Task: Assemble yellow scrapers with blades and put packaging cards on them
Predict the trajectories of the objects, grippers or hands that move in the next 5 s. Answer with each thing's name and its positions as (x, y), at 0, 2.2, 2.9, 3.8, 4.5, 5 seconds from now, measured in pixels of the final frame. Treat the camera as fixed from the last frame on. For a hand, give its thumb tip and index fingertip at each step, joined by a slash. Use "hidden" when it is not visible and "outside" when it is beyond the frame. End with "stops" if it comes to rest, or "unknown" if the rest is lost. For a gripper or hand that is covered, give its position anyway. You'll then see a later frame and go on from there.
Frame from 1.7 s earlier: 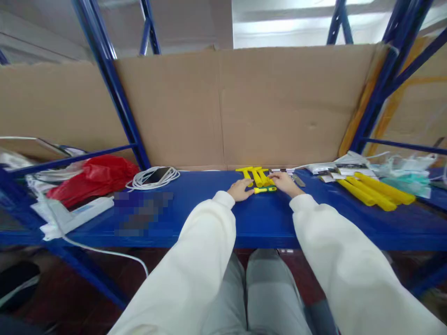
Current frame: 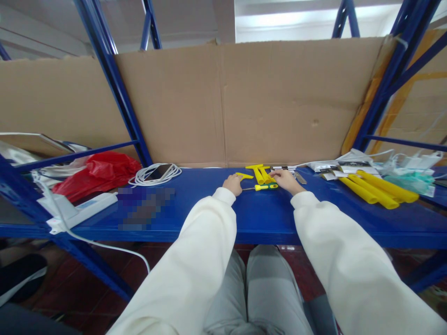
yellow scraper handle: (241, 178) (235, 184) stops

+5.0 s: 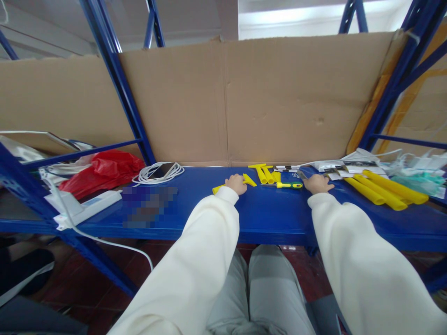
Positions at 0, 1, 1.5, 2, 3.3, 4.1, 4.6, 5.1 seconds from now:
metal scraper blade: (302, 175) (258, 157) (253, 174) (258, 173) (258, 178) stops
left hand: (243, 185)/(246, 181) (241, 184)/(245, 180) (243, 183)/(246, 179) (244, 181)/(248, 177) (250, 184)/(256, 179) stops
right hand: (303, 179)/(309, 178) (264, 161)/(262, 163) (258, 177)/(258, 180) (257, 178)/(261, 181) (260, 178)/(264, 181) (274, 178)/(281, 174) (278, 176)/(281, 175) (286, 167)/(288, 168)

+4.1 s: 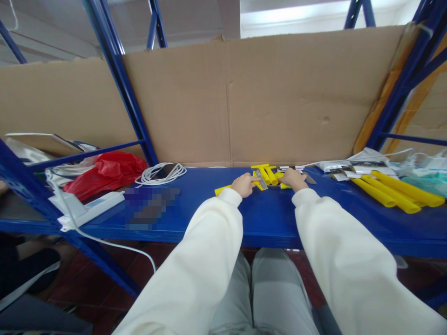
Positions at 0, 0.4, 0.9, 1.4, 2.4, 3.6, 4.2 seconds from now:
small yellow clamp plate: (280, 176) (279, 176) (283, 170) (279, 172) (268, 169) (262, 181) (262, 182)
right hand: (278, 179)/(285, 175) (282, 177)/(285, 176) (291, 167)/(292, 169) (279, 166)/(276, 165) (268, 172)/(268, 168) (258, 177)/(264, 179) (257, 178)/(266, 175)

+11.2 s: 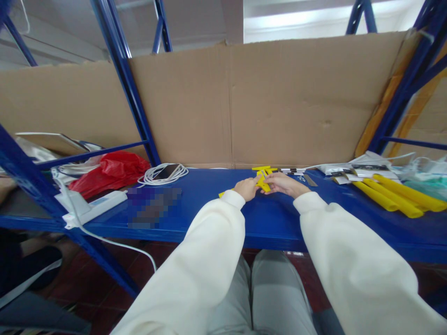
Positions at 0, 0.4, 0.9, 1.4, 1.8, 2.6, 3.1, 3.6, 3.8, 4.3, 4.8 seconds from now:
yellow scraper handle: (247, 189) (248, 188) (253, 178) (244, 182) (248, 193) stops
metal scraper blade: hidden hidden (267, 166) (249, 155) hidden hidden hidden hidden hidden hidden hidden
small yellow clamp plate: (263, 183) (264, 183) (264, 169) (247, 159) (255, 176) stops
left hand: (258, 187)/(261, 176) (257, 186)/(260, 174) (255, 178)/(260, 162) (250, 170)/(254, 169) (256, 187)/(256, 184) stops
right hand: (259, 181)/(257, 179) (259, 180)/(258, 178) (269, 164)/(270, 166) unknown

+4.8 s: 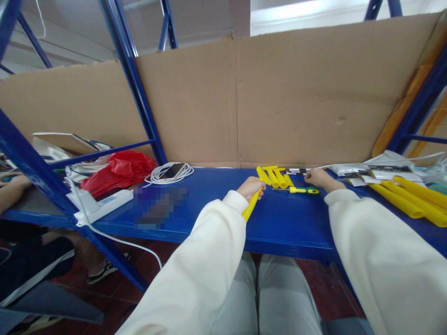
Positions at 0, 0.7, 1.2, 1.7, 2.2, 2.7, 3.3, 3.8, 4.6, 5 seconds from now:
green and yellow screwdriver: (298, 190) (298, 190) (298, 190) (298, 190) (298, 190) (291, 187) (282, 183) (283, 175) stops
small yellow clamp plate: (263, 175) (261, 174) (260, 173) (261, 172) (262, 171) (255, 173) stops
left hand: (264, 188)/(265, 185) (263, 187)/(264, 183) (263, 184)/(263, 181) (264, 184)/(266, 180) (266, 183)/(268, 178) (259, 182)/(259, 178) stops
right hand: (307, 180)/(304, 183) (273, 172)/(272, 171) (265, 178)/(267, 179) (266, 178)/(271, 178) (269, 175)/(269, 169) unknown

